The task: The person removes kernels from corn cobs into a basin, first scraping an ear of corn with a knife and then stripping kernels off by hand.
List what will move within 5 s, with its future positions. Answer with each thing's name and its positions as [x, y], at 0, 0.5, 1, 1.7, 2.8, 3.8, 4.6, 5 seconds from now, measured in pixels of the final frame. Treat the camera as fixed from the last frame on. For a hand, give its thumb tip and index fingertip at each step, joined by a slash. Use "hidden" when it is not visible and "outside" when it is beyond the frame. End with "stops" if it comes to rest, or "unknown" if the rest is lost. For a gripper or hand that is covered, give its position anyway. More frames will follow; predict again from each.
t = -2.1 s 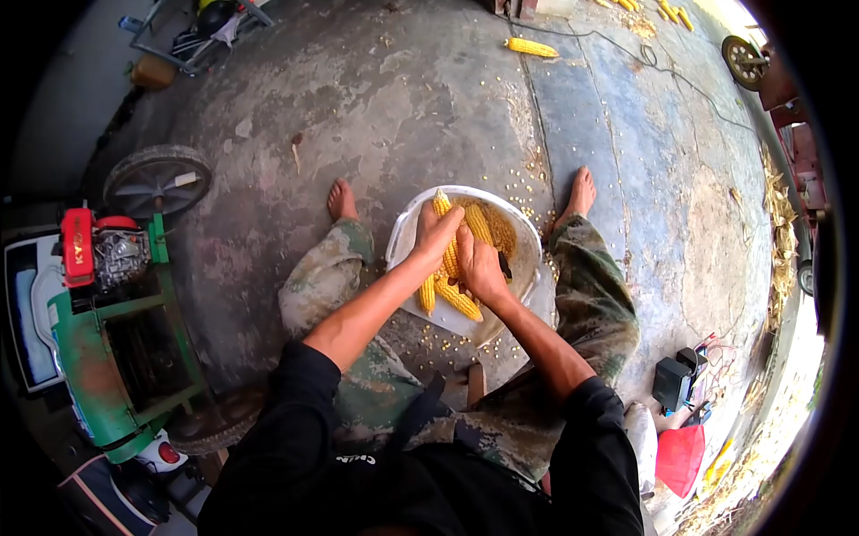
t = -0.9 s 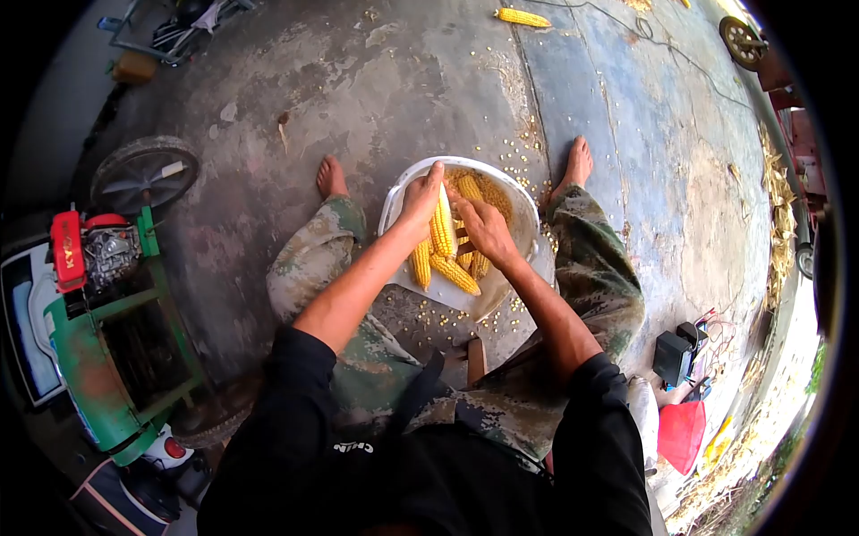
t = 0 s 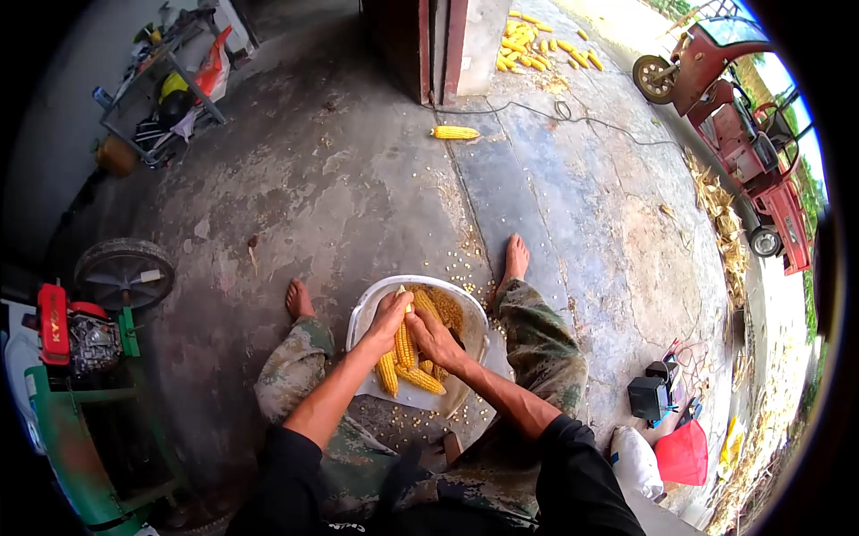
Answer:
yellow ear of corn: [404, 332] [402, 332] [411, 325] [407, 314] [407, 334] [395, 326] stops
left hand: [410, 296]/[412, 298] [420, 295]/[419, 297] [407, 290]/[416, 294] [399, 283]/[413, 294] [404, 282]/[410, 289] [382, 280]/[391, 295] [389, 282]/[394, 294] [389, 281]/[390, 292]
right hand: [412, 317]/[413, 310] [409, 323]/[410, 311] [412, 315]/[420, 309] [419, 303]/[408, 316] [415, 308]/[416, 324] [406, 317]/[408, 338] [411, 316]/[409, 336] [401, 320]/[406, 330]

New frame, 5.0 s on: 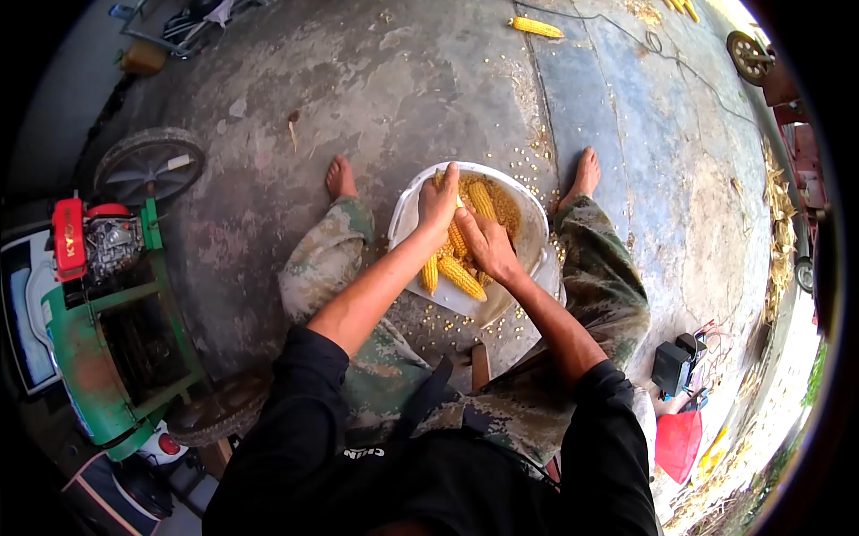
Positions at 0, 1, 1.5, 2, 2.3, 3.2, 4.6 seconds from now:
yellow ear of corn: [452, 221] [455, 223] [463, 224] [471, 233] [470, 234] [464, 234] [457, 238]
left hand: [453, 166]/[450, 179] [453, 163]/[460, 182] [466, 173]/[471, 180] [469, 177]/[480, 188] [471, 182]/[478, 184] [463, 180]/[474, 199] [477, 199]/[478, 198]
right hand: [464, 213]/[464, 226] [468, 207]/[474, 233] [481, 203]/[478, 221] [490, 198]/[485, 217] [489, 196]/[486, 218] [487, 201]/[485, 202] [496, 198]/[475, 207]

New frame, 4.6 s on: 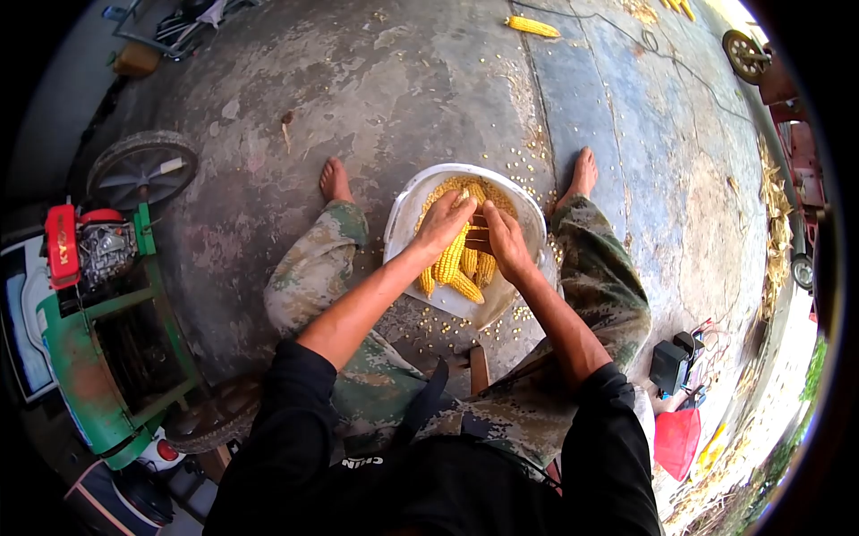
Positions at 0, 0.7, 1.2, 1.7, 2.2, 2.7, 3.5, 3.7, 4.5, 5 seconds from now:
yellow ear of corn: [454, 241] [452, 244] [443, 244] [449, 241] [455, 245] [458, 242] [455, 234] [451, 234] [457, 239] [450, 224]
left hand: [474, 202]/[474, 200] [468, 195]/[475, 203] [476, 208]/[472, 206] [473, 205]/[468, 198] [463, 182]/[470, 210] [459, 181]/[467, 202] [447, 169]/[459, 192] [444, 169]/[454, 188] [457, 178]/[464, 200] [438, 166]/[448, 187]
right hand: [494, 201]/[472, 210] [500, 200]/[475, 209] [491, 207]/[465, 211] [488, 209]/[465, 222] [470, 216]/[466, 234] [476, 213]/[467, 238] [480, 212]/[466, 218] [464, 221]/[456, 241] [475, 213]/[468, 226] [471, 216]/[461, 245]

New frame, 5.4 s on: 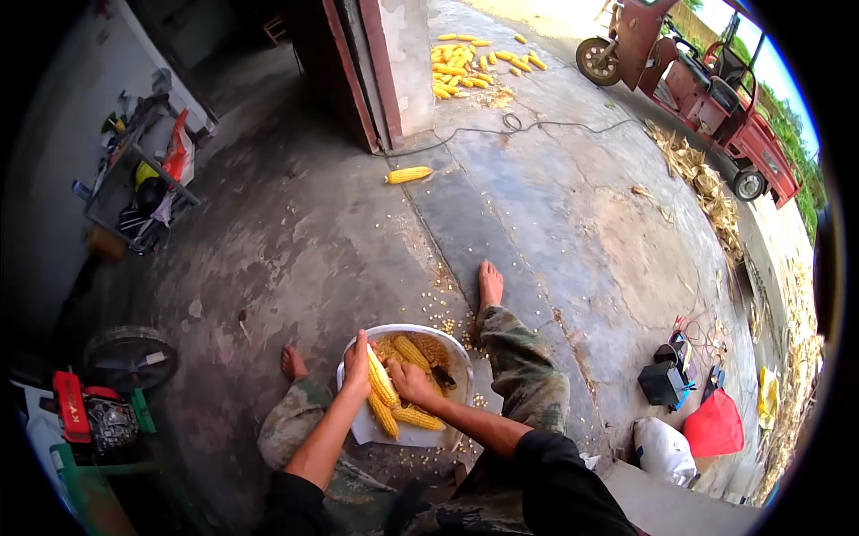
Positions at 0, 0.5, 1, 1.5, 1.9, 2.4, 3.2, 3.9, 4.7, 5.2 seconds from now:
left hand: [359, 331]/[371, 346] [359, 329]/[370, 341] [369, 333]/[377, 346] [359, 329]/[370, 342] [360, 335]/[377, 350] [365, 338]/[382, 345] [377, 346]/[392, 354] [363, 345]/[375, 352] [379, 350]/[382, 345] [376, 347]/[383, 349]
right hand: [389, 361]/[392, 375] [381, 363]/[386, 374] [390, 356]/[391, 378] [382, 355]/[380, 382] [383, 365]/[390, 373] [387, 361]/[392, 367] [389, 356]/[393, 367] [396, 358]/[397, 347] [377, 371]/[382, 354] [390, 370]/[394, 360]

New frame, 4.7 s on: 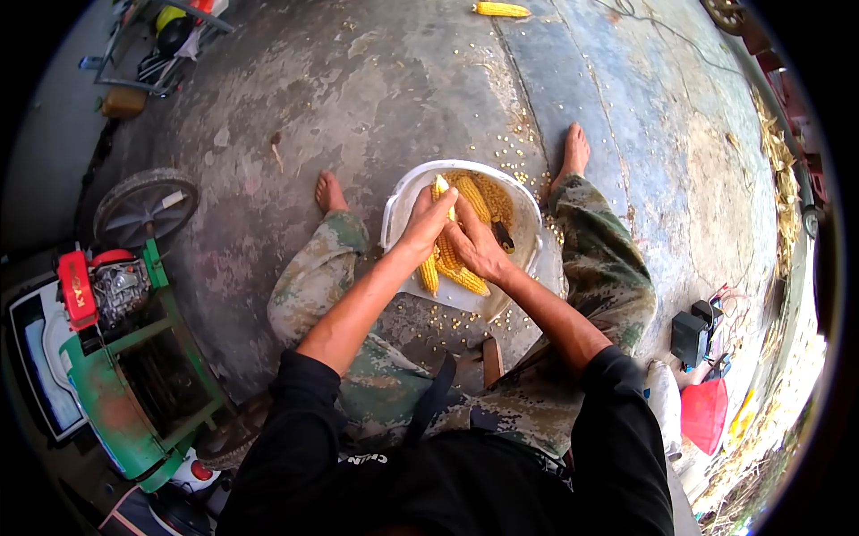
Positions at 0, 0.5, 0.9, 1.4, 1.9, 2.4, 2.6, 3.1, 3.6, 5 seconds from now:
left hand: [454, 191]/[455, 184] [450, 185]/[454, 190] [443, 182]/[456, 191] [436, 177]/[453, 188] [435, 180]/[450, 193] [435, 178]/[438, 191] [436, 179]/[442, 193] [421, 174]/[436, 184] [434, 181]/[434, 187] [437, 184]/[443, 192]
right hand: [449, 218]/[454, 196] [462, 218]/[467, 206] [462, 206]/[461, 204] [462, 204]/[465, 198] [474, 198]/[467, 203] [448, 217]/[452, 236] [454, 212]/[455, 234] [464, 201]/[446, 225] [448, 210]/[448, 228] [452, 226]/[451, 214]

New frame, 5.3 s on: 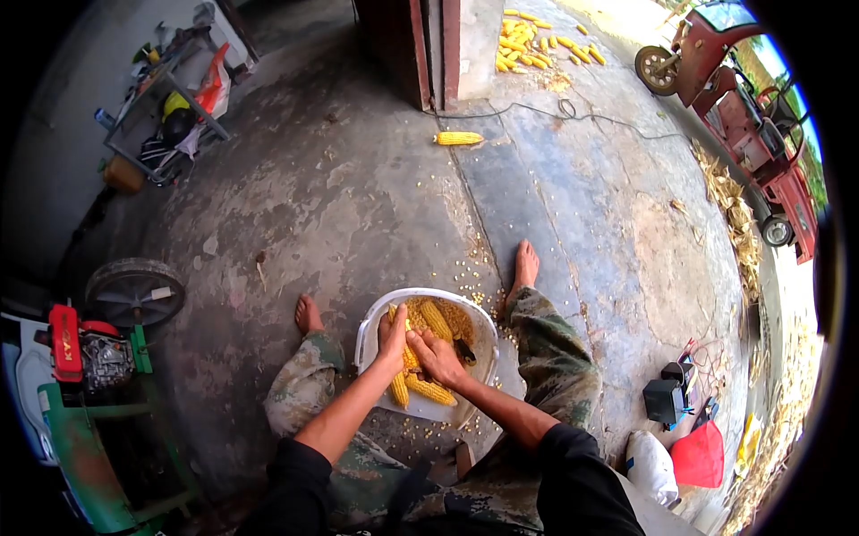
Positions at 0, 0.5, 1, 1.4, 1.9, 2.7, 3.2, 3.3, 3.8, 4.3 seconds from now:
left hand: [402, 306]/[403, 310] [396, 304]/[406, 309] [407, 309]/[415, 311] [403, 321]/[418, 320] [409, 360]/[410, 336] [421, 330]/[418, 315] [413, 329]/[421, 323] [418, 330]/[421, 315] [422, 338]/[418, 319] [415, 328]/[420, 329]
right hand: [412, 335]/[410, 342] [422, 328]/[416, 329] [410, 331]/[415, 333] [410, 333]/[413, 337] [411, 340]/[410, 349] [425, 307]/[416, 320] [427, 300]/[417, 317] [424, 298]/[417, 316] [426, 308]/[417, 321] [422, 312]/[417, 320]

